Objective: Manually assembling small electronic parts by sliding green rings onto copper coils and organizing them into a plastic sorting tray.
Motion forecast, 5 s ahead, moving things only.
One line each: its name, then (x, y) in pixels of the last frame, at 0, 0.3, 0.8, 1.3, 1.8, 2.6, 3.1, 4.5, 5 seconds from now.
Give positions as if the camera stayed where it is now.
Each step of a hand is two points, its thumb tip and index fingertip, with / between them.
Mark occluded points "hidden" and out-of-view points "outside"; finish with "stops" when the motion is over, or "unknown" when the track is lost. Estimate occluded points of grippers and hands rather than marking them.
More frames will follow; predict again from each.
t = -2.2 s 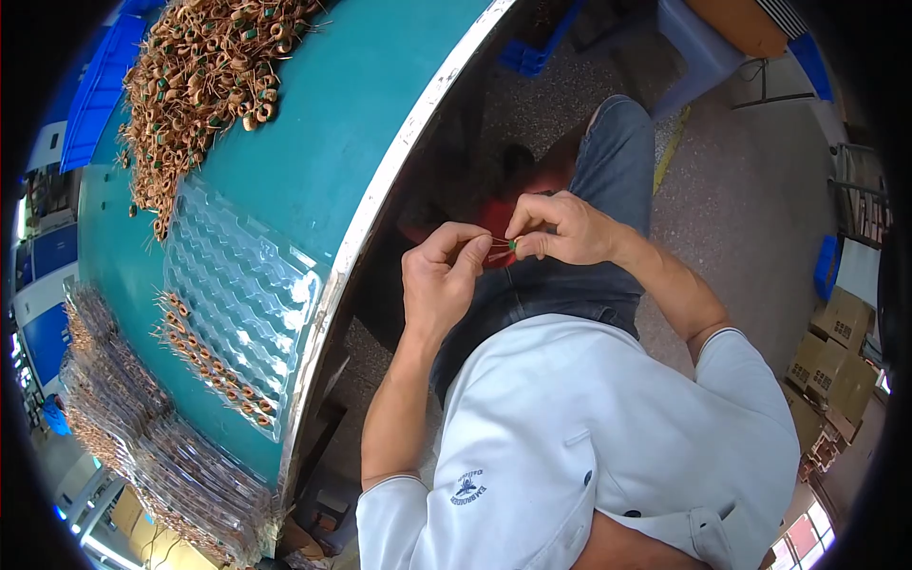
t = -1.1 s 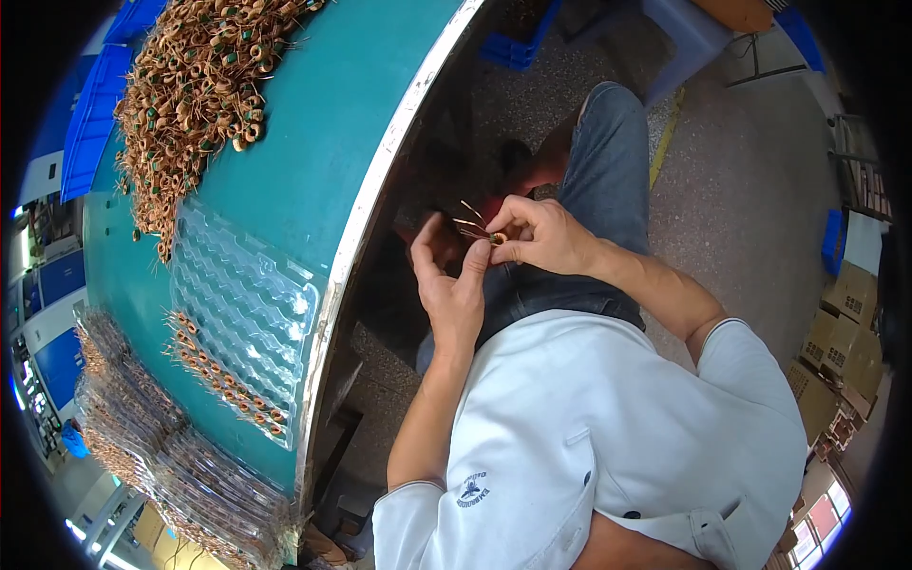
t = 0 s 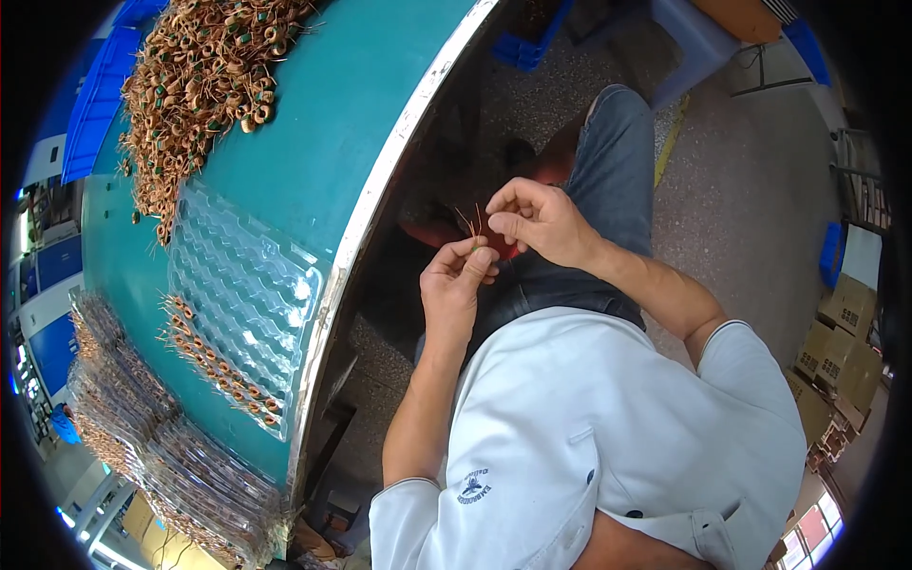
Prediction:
copper coil with green ring: (482, 244) (482, 244) (489, 241) (490, 255) (494, 272) (454, 270) (298, 383) hidden hidden
copper coil with green ring: hidden hidden hidden hidden hidden hidden hidden (485, 236) (515, 202)
left hand: (486, 248)/(486, 241) (492, 248)/(487, 241) (494, 242)/(494, 237) (494, 261)/(499, 256) (496, 275)/(499, 269) (458, 278)/(463, 269) (309, 383)/(277, 368) (453, 229)/(447, 216) (459, 217)/(445, 194)
right hand: (496, 219)/(491, 211) (486, 241)/(490, 243) (495, 234)/(499, 235) (498, 224)/(483, 224) (493, 249)/(491, 241) (462, 252)/(463, 246) (339, 119)/(336, 107) (490, 244)/(482, 228) (515, 212)/(509, 197)

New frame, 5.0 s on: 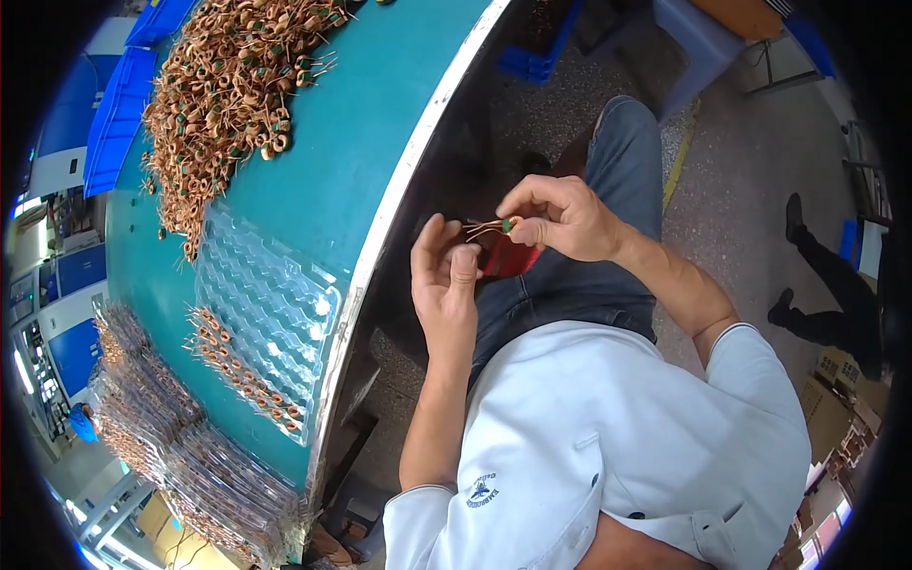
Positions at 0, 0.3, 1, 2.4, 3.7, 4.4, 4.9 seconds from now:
copper coil with green ring: (512, 225) (509, 247) (516, 245) (504, 244) (500, 272) (406, 342) (184, 307)
left hand: (459, 242)/(448, 218) (486, 249)/(500, 245) (482, 250)/(496, 251) (497, 262)/(491, 255) (513, 273)/(511, 264) (391, 361)/(361, 344) (165, 314)/(164, 318)
right hand: (512, 235)/(506, 220) (514, 261)/(503, 241) (520, 261)/(516, 248) (504, 253)/(500, 238) (498, 252)/(493, 247) (355, 30)/(346, 7) outside

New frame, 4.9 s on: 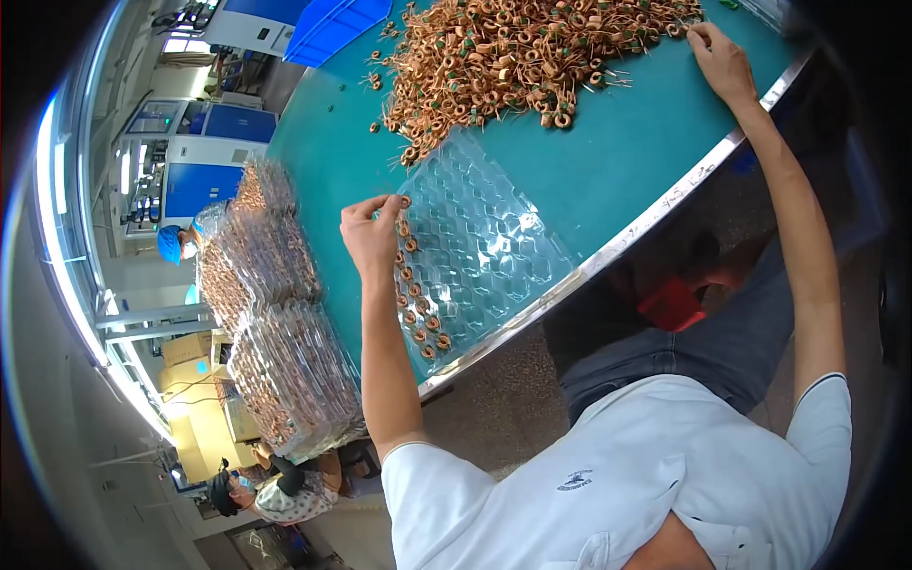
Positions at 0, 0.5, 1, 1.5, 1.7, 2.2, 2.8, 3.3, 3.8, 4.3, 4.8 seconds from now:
copper coil with green ring: (691, 30) (731, 118) (716, 311) (722, 309) (715, 317) (729, 303) (717, 313) (724, 305) (719, 306) (705, 307) (707, 327)
left hand: (398, 197)/(390, 200) (437, 193)/(424, 182) (699, 307)/(699, 306) (694, 304)/(692, 308) (698, 303)/(695, 302) (702, 310)/(699, 281) (701, 308)/(698, 308) (707, 302)/(705, 301) (706, 299)/(703, 300) (704, 308)/(704, 298) (706, 334)/(703, 327)
right hand: (691, 34)/(691, 27) (736, 120)/(723, 106) (710, 319)/(709, 305) (714, 315)/(719, 303) (708, 323)/(713, 312) (731, 291)/(716, 284) (709, 319)/(710, 311) (715, 307)/(714, 301) (708, 312)/(712, 305) (704, 319)/(707, 303) (710, 308)/(708, 305)

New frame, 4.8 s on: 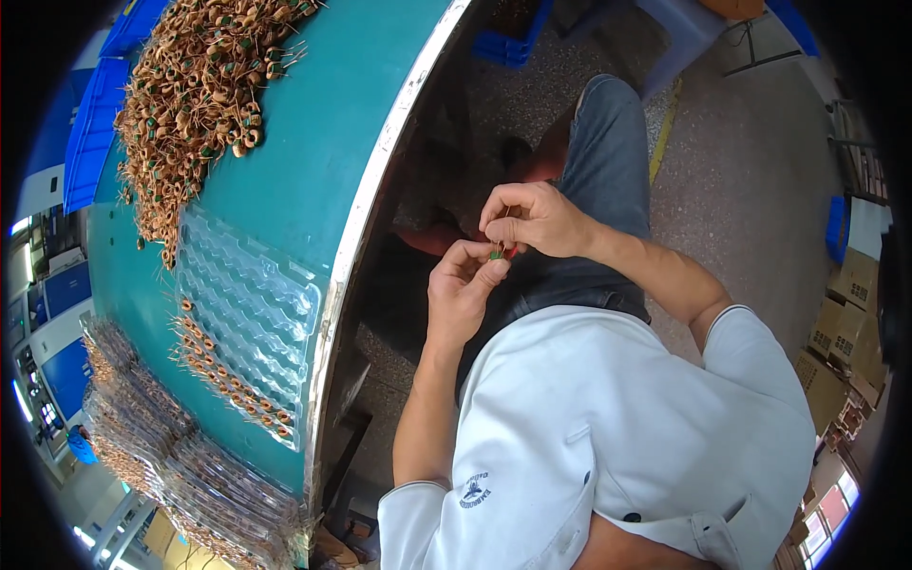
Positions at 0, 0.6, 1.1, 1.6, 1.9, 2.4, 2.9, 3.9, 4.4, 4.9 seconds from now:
copper coil with green ring: (496, 255) (484, 245) (473, 244) (471, 244) (454, 266) (184, 382) (179, 316) (193, 313) stops
copper coil with green ring: hidden hidden hidden hidden hidden (239, 83) (264, 56) (479, 248) (488, 230) (486, 233)
left hand: (505, 261)/(498, 254) (489, 246)/(485, 243) (478, 248)/(471, 244) (471, 245)/(467, 242) (450, 271)/(444, 267) (182, 368)/(176, 372) (165, 316)/(168, 323) (458, 264)/(452, 260) (447, 251)/(459, 242) (464, 252)/(446, 229)
right hand: (488, 231)/(486, 228) (493, 190)/(487, 174) (476, 230)/(482, 231) (466, 219)/(465, 221) (425, 217)/(429, 217) (241, 91)/(238, 66) (259, 63)/(259, 47) (487, 249)/(471, 238) (488, 239)/(473, 224) (487, 237)/(475, 223)

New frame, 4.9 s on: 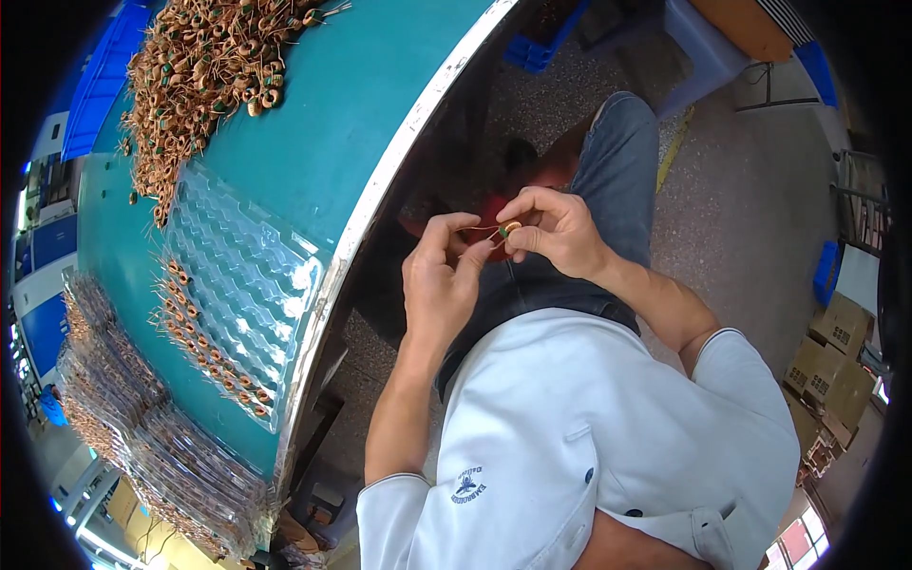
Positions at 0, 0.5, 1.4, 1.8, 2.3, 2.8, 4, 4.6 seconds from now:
copper coil with green ring: (510, 229) (510, 237) (509, 243) (512, 230) (484, 238) (505, 265) (169, 292) (186, 287)
left hand: (485, 246)/(470, 220) (487, 251)/(489, 234) (496, 247)/(491, 239) (498, 236)/(490, 226) (491, 241)/(488, 225) (508, 275)/(503, 272) (156, 294)/(158, 295) (320, 270)/(311, 256)
right hand: (511, 233)/(500, 219) (511, 242)/(502, 231) (509, 253)/(508, 237) (510, 232)/(510, 225) (509, 243)/(500, 221) (494, 240)/(494, 245) (283, 22)/outside (337, 42)/(322, 19)

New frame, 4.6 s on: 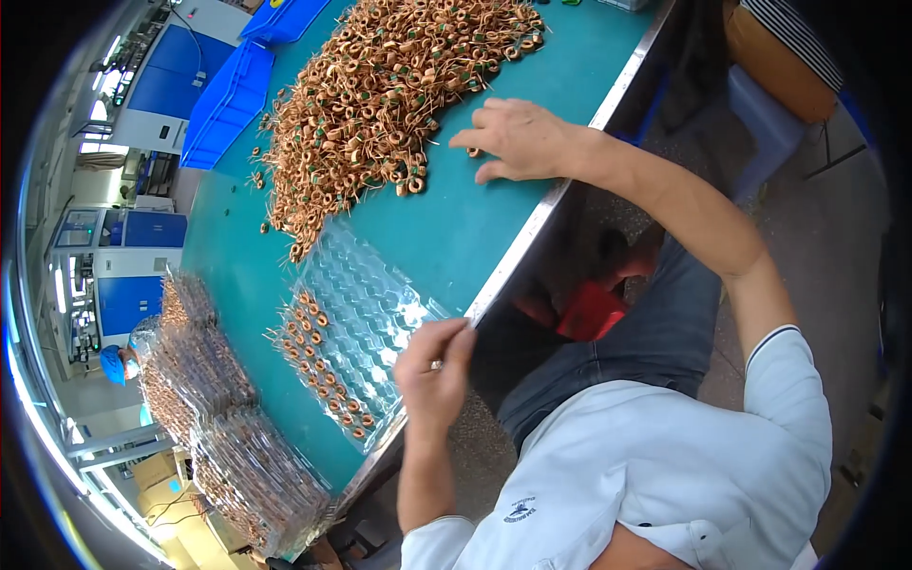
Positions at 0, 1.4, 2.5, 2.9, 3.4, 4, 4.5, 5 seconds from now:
copper coil with green ring: (475, 151) (594, 312) (617, 303) (609, 314) (604, 313) (595, 339) (467, 399) (298, 377)
left hand: (466, 333)/(462, 323) (568, 316)/(553, 294) (604, 314)/(592, 299) (607, 318)/(609, 306) (607, 329)/(610, 321) (603, 344)/(598, 345) (479, 405)/(464, 385) (309, 360)/(304, 361)
right hand: (481, 165)/(469, 144) (596, 316)/(592, 309) (625, 310)/(628, 301) (619, 320)/(616, 308) (605, 308)/(597, 298) (592, 317)/(597, 322) (477, 101)/(478, 81) (469, 78)/(461, 58)

